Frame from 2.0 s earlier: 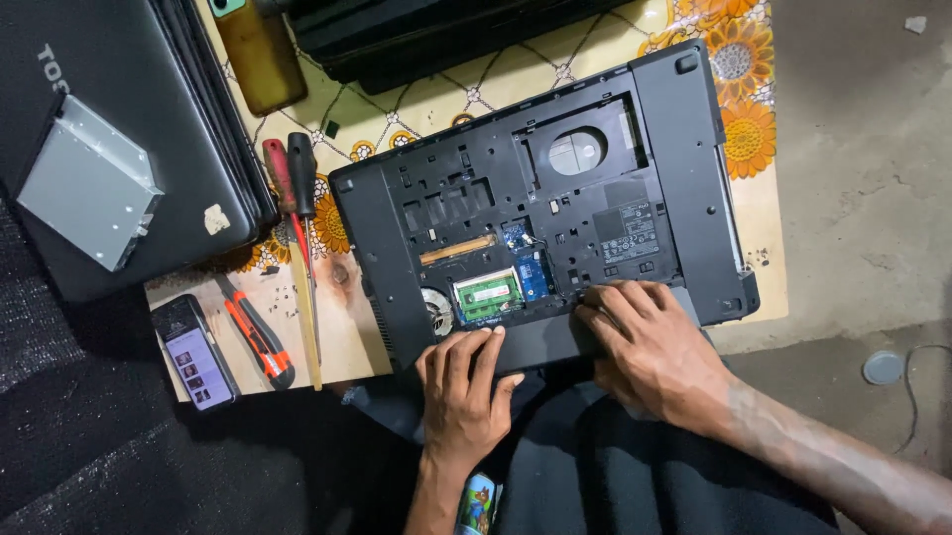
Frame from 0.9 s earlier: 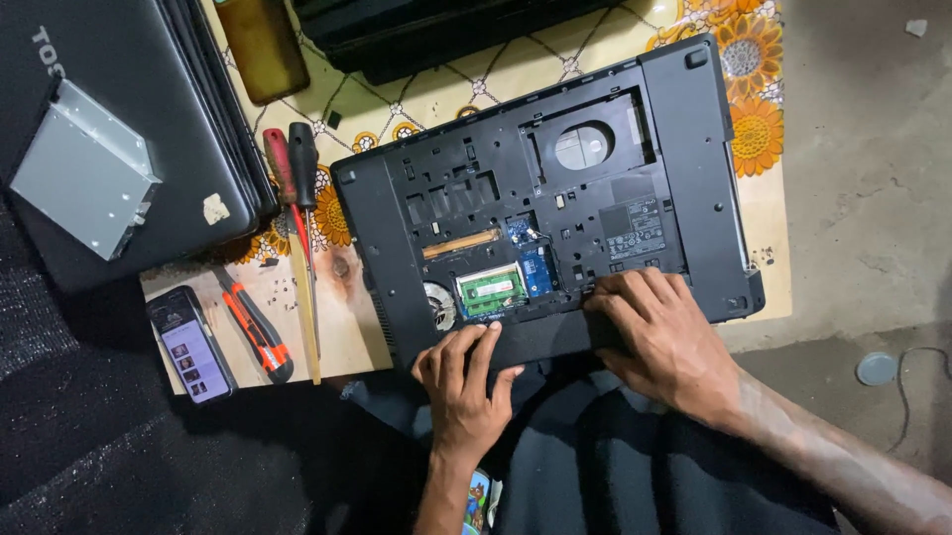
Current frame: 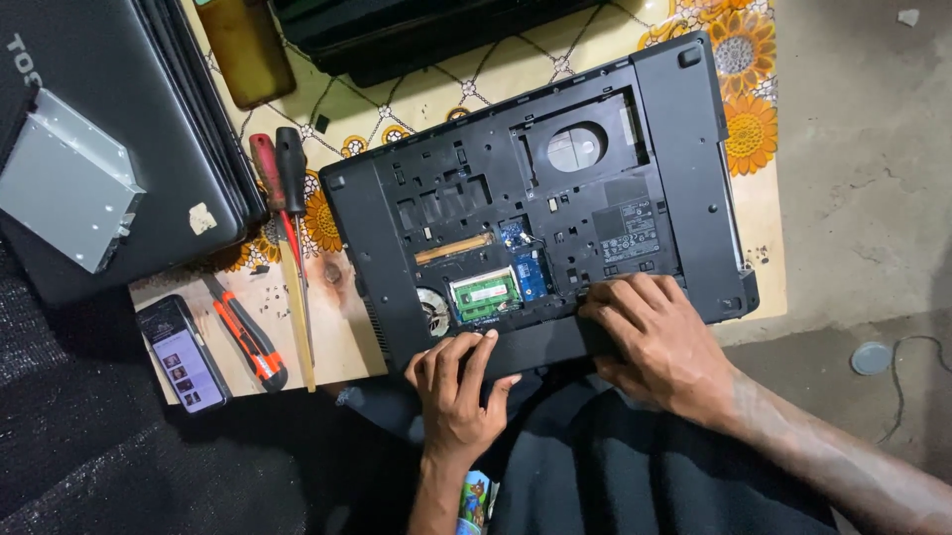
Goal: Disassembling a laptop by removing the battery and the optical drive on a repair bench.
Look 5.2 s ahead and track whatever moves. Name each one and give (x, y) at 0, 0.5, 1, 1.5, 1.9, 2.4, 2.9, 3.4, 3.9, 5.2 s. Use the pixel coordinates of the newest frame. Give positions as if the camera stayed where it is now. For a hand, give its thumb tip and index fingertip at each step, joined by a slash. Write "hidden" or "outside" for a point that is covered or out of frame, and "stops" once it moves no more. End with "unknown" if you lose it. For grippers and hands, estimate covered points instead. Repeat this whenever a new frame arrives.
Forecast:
left hand: (515, 370)/(493, 336) (515, 365)/(492, 333) (508, 368)/(496, 333) (504, 367)/(495, 334) (510, 375)/(492, 337) (502, 368)/(487, 334) (479, 367)/(480, 338) (484, 371)/(490, 340) (528, 370)/(497, 330) (518, 359)/(504, 325)
right hand: (598, 360)/(585, 308) (597, 361)/(584, 307) (601, 358)/(584, 308) (597, 358)/(585, 312) (599, 354)/(582, 307) (604, 359)/(580, 306) (607, 360)/(584, 304) (590, 353)/(569, 317) (576, 366)/(573, 311) (580, 358)/(568, 310)

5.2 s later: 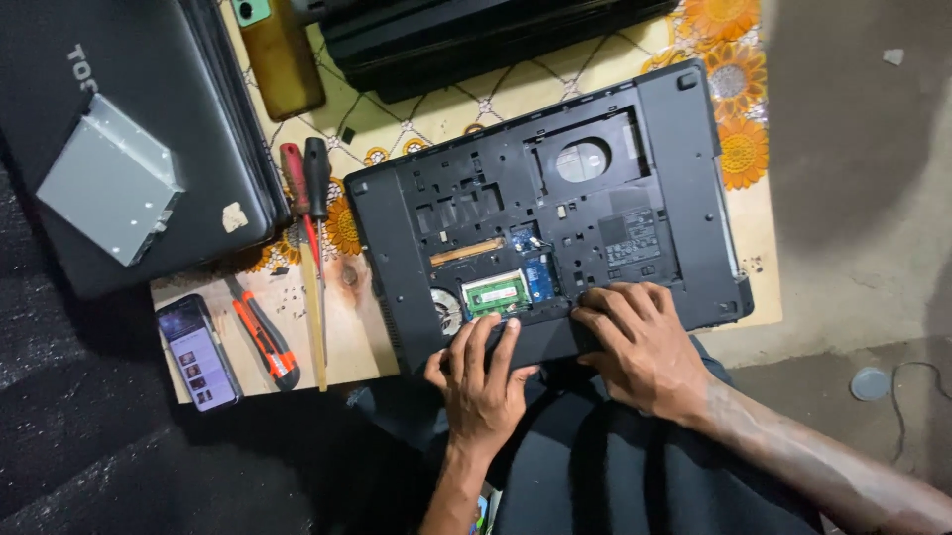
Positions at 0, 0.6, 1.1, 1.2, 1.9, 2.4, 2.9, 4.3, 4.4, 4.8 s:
left hand: (527, 359)/(515, 325) (430, 422)/(427, 427) (496, 383)/(490, 377) (485, 382)/(484, 377) (474, 375)/(475, 369) (416, 391)/(443, 380) (468, 359)/(455, 348) (325, 357)/(302, 348) (225, 320)/(199, 318) (160, 255)/(3, 141)
right hand: (588, 359)/(576, 312) (748, 315)/(791, 267) (678, 346)/(719, 280) (660, 358)/(686, 292) (664, 350)/(670, 293) (671, 349)/(708, 272) (694, 288)/(733, 237) (694, 310)/(723, 263) (692, 302)/(721, 259) (700, 310)/(722, 262)

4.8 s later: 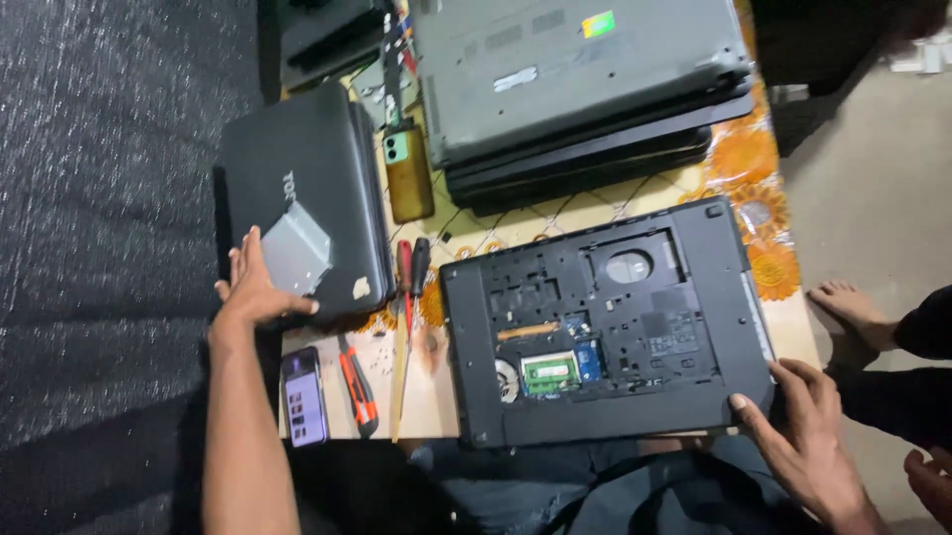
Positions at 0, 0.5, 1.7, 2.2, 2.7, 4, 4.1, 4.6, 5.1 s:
black laptop with open underside: (605, 327) (603, 331) (641, 327) (663, 306) (646, 308) (651, 305) (649, 305) (626, 317) (613, 326)
silver optical drive: (293, 253) (297, 260) (695, 452) (845, 338) (798, 322) hidden hidden hidden hidden
left hand: (314, 310)/(249, 229) (313, 314)/(255, 226) (713, 512)/(741, 403) (761, 386)/(703, 297) (742, 365)/(690, 306) (753, 363)/(702, 303) (753, 363)/(704, 302) (736, 368)/(698, 306) (724, 373)/(704, 317)
right hand: (744, 406)/(767, 365) (741, 402)/(767, 355) (736, 411)/(708, 356) (928, 357)/(947, 327) (872, 337)/(881, 312) (776, 354)/(796, 311) (773, 355)/(793, 312) (762, 360)/(783, 321) (757, 363)/(778, 324)

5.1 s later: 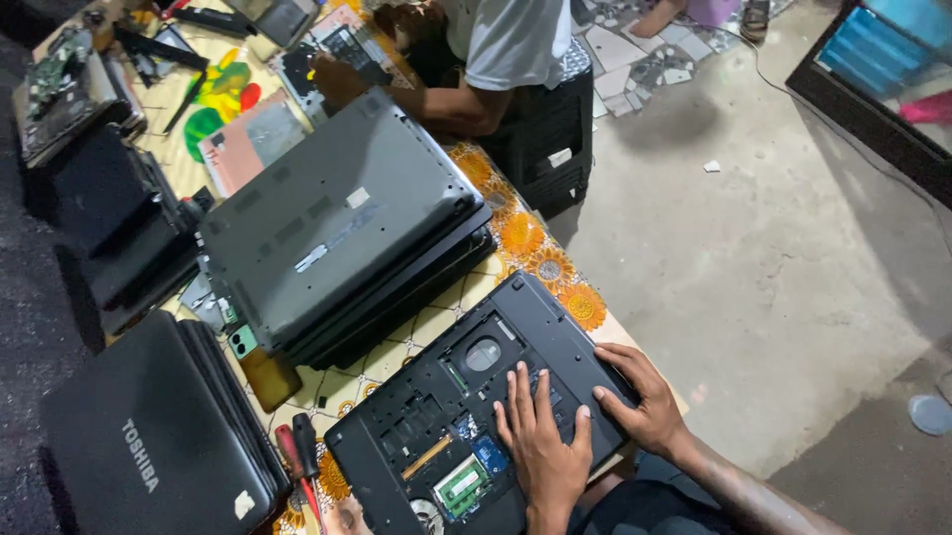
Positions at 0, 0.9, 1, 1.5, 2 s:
black laptop with open underside: (483, 416) (494, 419) (493, 417) (501, 409) (499, 419)
left hand: (582, 409)/(546, 371) (417, 514)/(370, 528) (422, 510)/(374, 528) (398, 490)/(381, 527) (386, 496)/(363, 530)
right hand: (598, 389)/(596, 350) (574, 374)/(600, 329) (574, 374)/(599, 333) (574, 352)/(601, 346) (575, 357)/(596, 357)

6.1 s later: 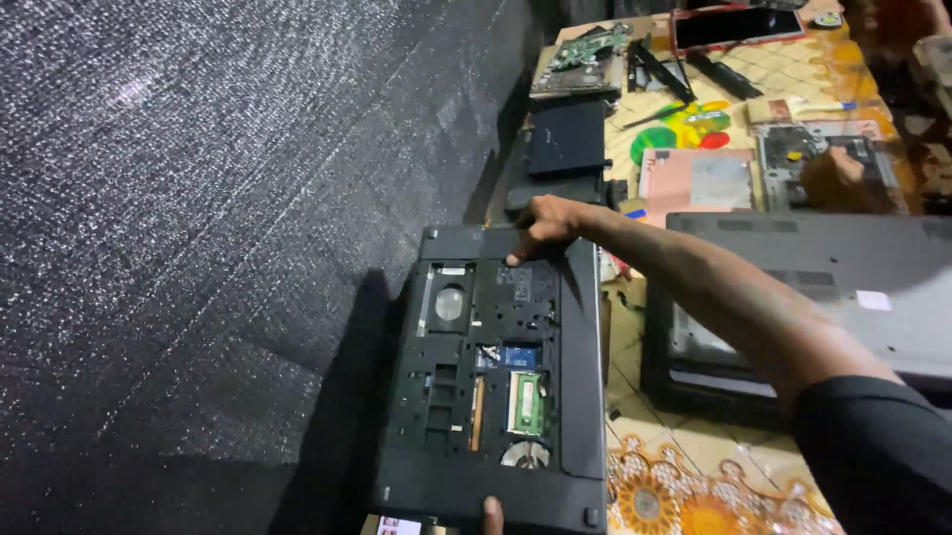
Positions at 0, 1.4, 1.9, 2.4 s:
black laptop with open underside: (495, 379) (475, 344) stops
long black laptop battery: (583, 360) (542, 336) stops
right hand: (496, 255)/(515, 244) (622, 314)/(582, 275) (876, 403)/(850, 319) (874, 389)/(845, 343)

